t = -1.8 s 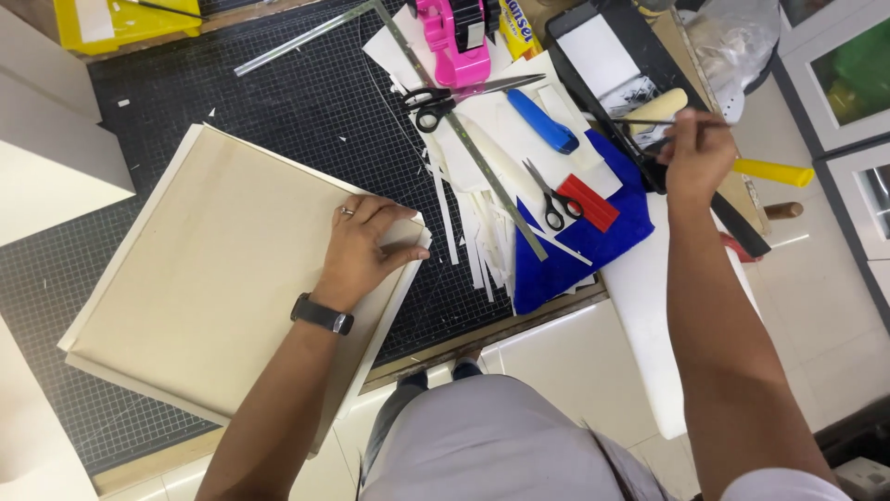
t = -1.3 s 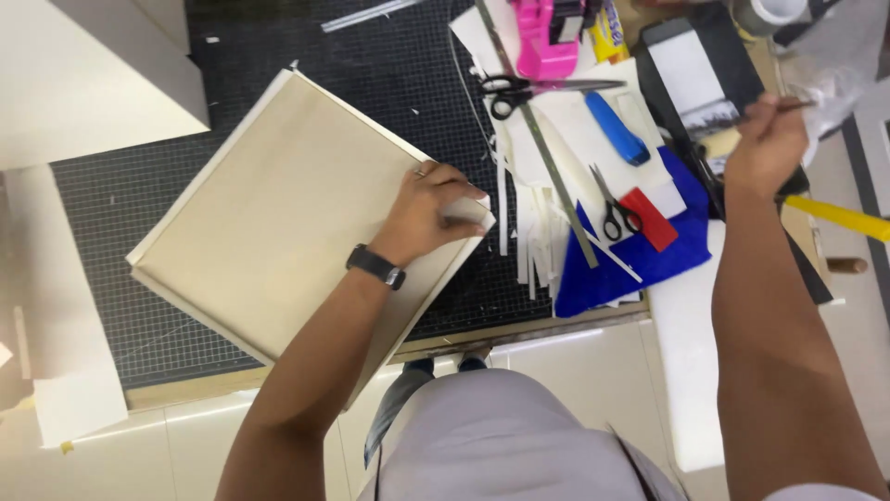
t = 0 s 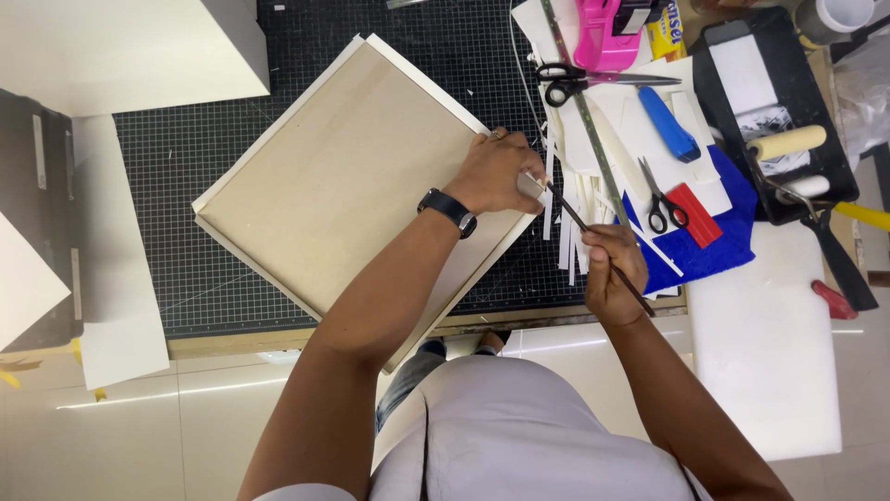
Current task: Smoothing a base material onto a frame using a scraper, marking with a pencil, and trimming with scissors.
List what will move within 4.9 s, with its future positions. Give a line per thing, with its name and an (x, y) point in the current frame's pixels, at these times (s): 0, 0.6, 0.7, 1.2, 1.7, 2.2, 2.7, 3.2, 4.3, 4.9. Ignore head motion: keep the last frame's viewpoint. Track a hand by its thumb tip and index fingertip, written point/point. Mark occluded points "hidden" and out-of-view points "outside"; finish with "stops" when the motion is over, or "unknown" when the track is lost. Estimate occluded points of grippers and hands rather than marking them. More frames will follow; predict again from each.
square beige board with white paper edges: (369, 206) (373, 195) (364, 198) (363, 195) (339, 210) stops
thin brown glue brush: (599, 248) (825, 219) (836, 219) (776, 214) stops
red plastic scraper: (693, 214) (693, 214) (693, 214) (693, 214) (687, 203) (604, 200) (503, 227) (481, 191) (562, 220) (548, 246)
left hand: (541, 211)/(536, 183) (547, 225)/(532, 198) (537, 228)/(532, 190) (513, 225)/(531, 199) (484, 262)/(502, 240) (503, 274)/(500, 240) (473, 245)/(462, 208) (383, 145)/(350, 120) (391, 144)/(363, 123) (481, 166)/(438, 113)
right hand: (597, 248)/(584, 240) (858, 233)/(839, 233) (855, 208)/(837, 205) (773, 213)/(763, 233) (677, 213)/(703, 192) (611, 206)/(616, 195) (519, 228)/(501, 214) (478, 199)/(473, 184) (567, 228)/(560, 209) (756, 220)/(763, 210)

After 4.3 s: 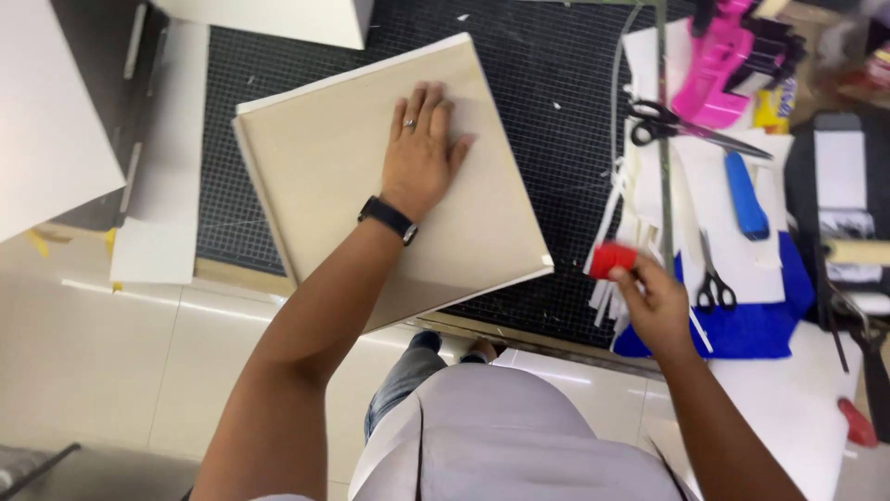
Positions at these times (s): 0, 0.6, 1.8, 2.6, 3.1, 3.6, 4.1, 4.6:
thin brown glue brush: (834, 327) (834, 327) (858, 329) outside outside outside outside (734, 130)
red plastic scraper: (613, 262) (582, 281) stops
left hand: (471, 136)/(450, 107) (552, 184)/(525, 118) (548, 183)/(530, 123) (551, 180)/(526, 126) (551, 182)/(525, 125) (546, 183)/(532, 123) (545, 193)/(536, 135) (495, 120)/(494, 41)
right hand: (617, 271)/(614, 250) (811, 322)/(822, 315) (868, 337)/(872, 348) outside outside outside outside (731, 115)/(735, 111)

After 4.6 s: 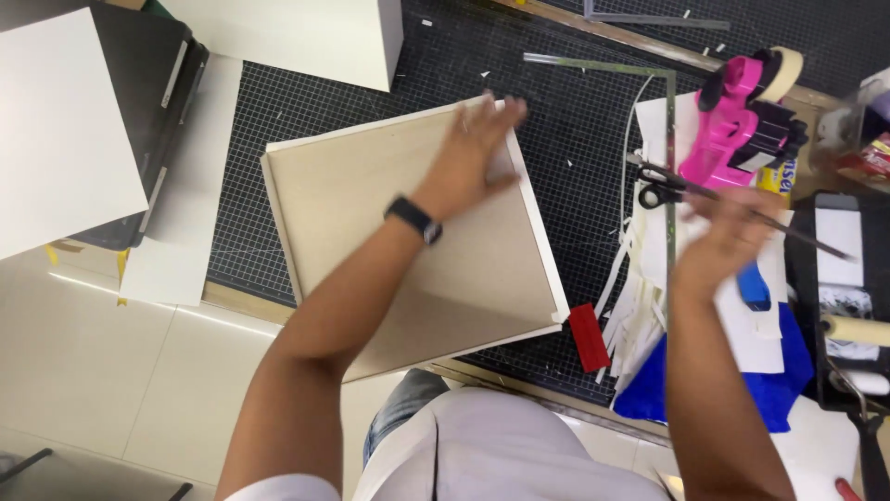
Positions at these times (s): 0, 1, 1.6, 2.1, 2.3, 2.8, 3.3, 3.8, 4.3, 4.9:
thin brown glue brush: (744, 212) (601, 214) (640, 315) (626, 308) (652, 330) (645, 344) (649, 351) (669, 301) (637, 260) (644, 289)
left hand: (515, 177)/(522, 108) (485, 143)/(515, 73) (485, 143)/(535, 83) (488, 205)/(557, 155) (488, 199)/(558, 162) (499, 234)/(566, 203) (498, 229)/(566, 206) (499, 229)/(567, 204) (497, 234)/(564, 193) (491, 211)/(558, 168)
right hand: (741, 197)/(746, 193) (587, 201)/(576, 203) (625, 301)/(606, 302) (609, 296)/(596, 289) (635, 314)/(616, 321) (625, 330)/(613, 334) (632, 339)/(616, 340) (655, 288)/(647, 292) (619, 247)/(610, 269) (618, 277)/(607, 293)

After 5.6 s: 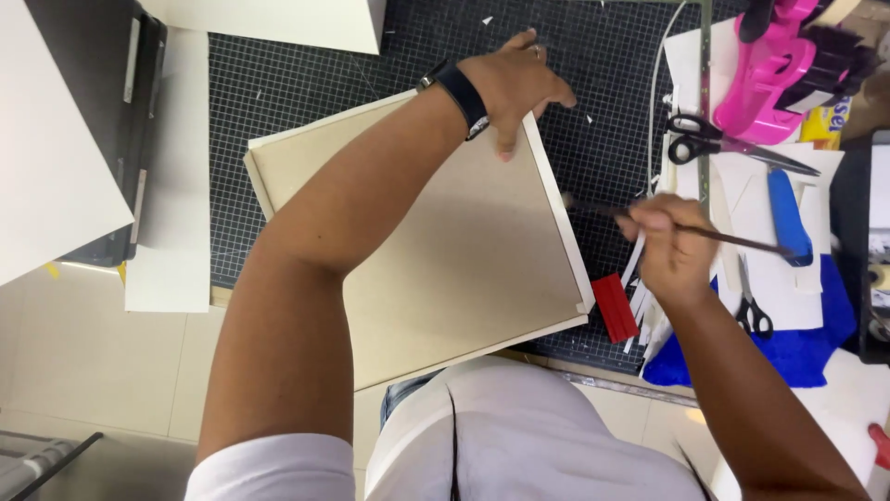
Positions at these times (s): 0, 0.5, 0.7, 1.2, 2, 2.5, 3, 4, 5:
thin brown glue brush: (677, 227) (674, 223) (617, 163) (635, 165) (633, 102) (578, 61) (603, 26) (587, 38) (710, 241)
left hand: (502, 164)/(573, 103) (499, 155)/(570, 92) (494, 135)/(562, 67) (495, 130)/(561, 59) (495, 103)/(533, 32) (492, 104)/(529, 35) (491, 103)/(526, 30) (489, 107)/(520, 14) (479, 106)/(550, 45)
right hand: (651, 215)/(641, 216) (652, 213)/(636, 228) (598, 157)/(590, 156) (614, 159)/(605, 177) (619, 104)/(604, 123) (573, 65)/(564, 70) (597, 21)/(584, 49) (592, 35)/(582, 41) (665, 202)/(640, 216)

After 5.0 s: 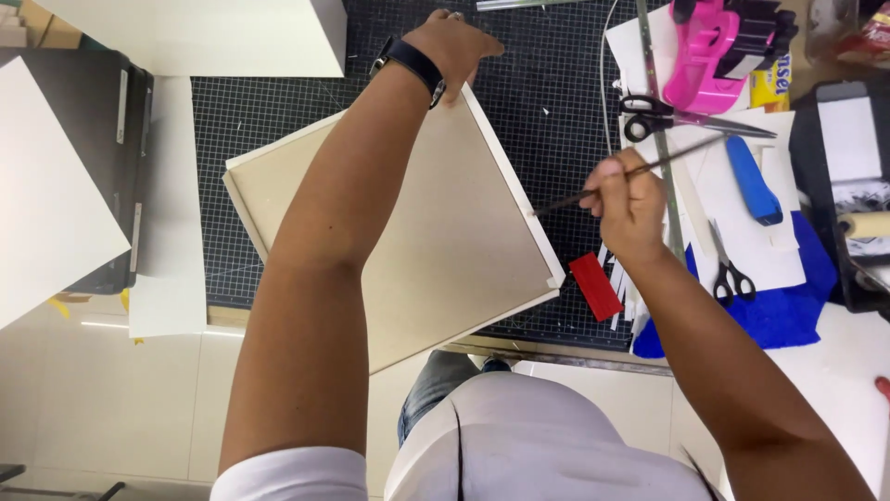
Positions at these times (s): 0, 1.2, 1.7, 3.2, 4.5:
square beige board with white paper edges: (396, 230) (398, 238) (417, 242) (391, 241) (465, 228)
thin brown glue brush: (629, 174) (700, 306) outside (869, 314) (869, 314)
red plastic scraper: (595, 285) (595, 285) (595, 285) (457, 90) (626, 176)
left hand: (443, 109)/(500, 47) (480, 197)/(546, 144) (513, 251)/(576, 209) (454, 167)/(443, 131) (389, 269)/(296, 191)
right hand: (611, 164)/(593, 182) (683, 290)/(660, 303) outside (472, 99)/(457, 83) (639, 163)/(629, 158)

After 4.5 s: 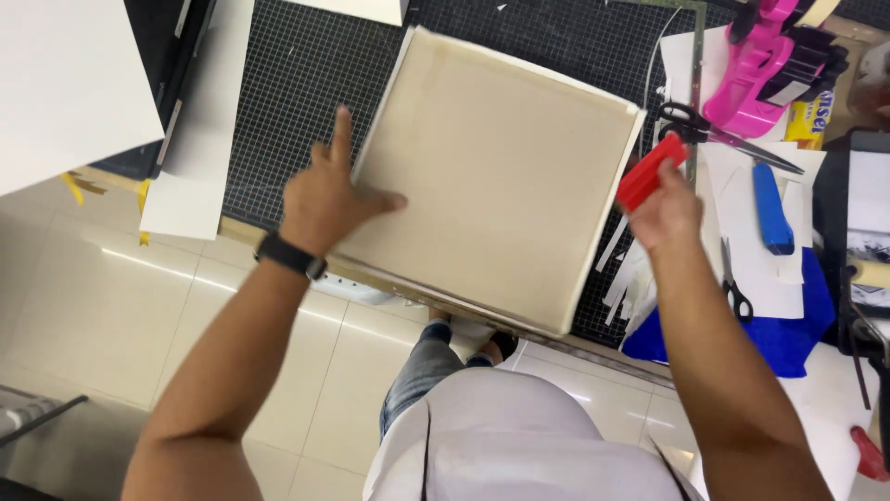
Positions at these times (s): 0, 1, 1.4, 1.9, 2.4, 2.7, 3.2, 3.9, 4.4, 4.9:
red plastic scraper: (649, 173) (580, 90) (584, 83) (576, 96) (553, 68) (531, 68) (502, 86) (470, 79) (432, 56) (409, 48)
left hand: (409, 205)/(339, 108) (563, 125)/(555, 83) (555, 130)/(552, 89) (552, 132)/(549, 93) (521, 136)/(500, 57) (511, 131)/(489, 69) (497, 140)/(474, 36) (461, 169)/(442, 111) (463, 192)/(447, 127) (464, 195)/(448, 131)
right hand: (665, 160)/(656, 155) (594, 119)/(581, 97) (602, 113)/(587, 92) (602, 126)/(581, 110) (580, 95)/(561, 75) (567, 99)/(548, 80) (532, 114)/(514, 95) (516, 100)/(496, 85) (473, 86)/(453, 62) (457, 72)/(437, 54)

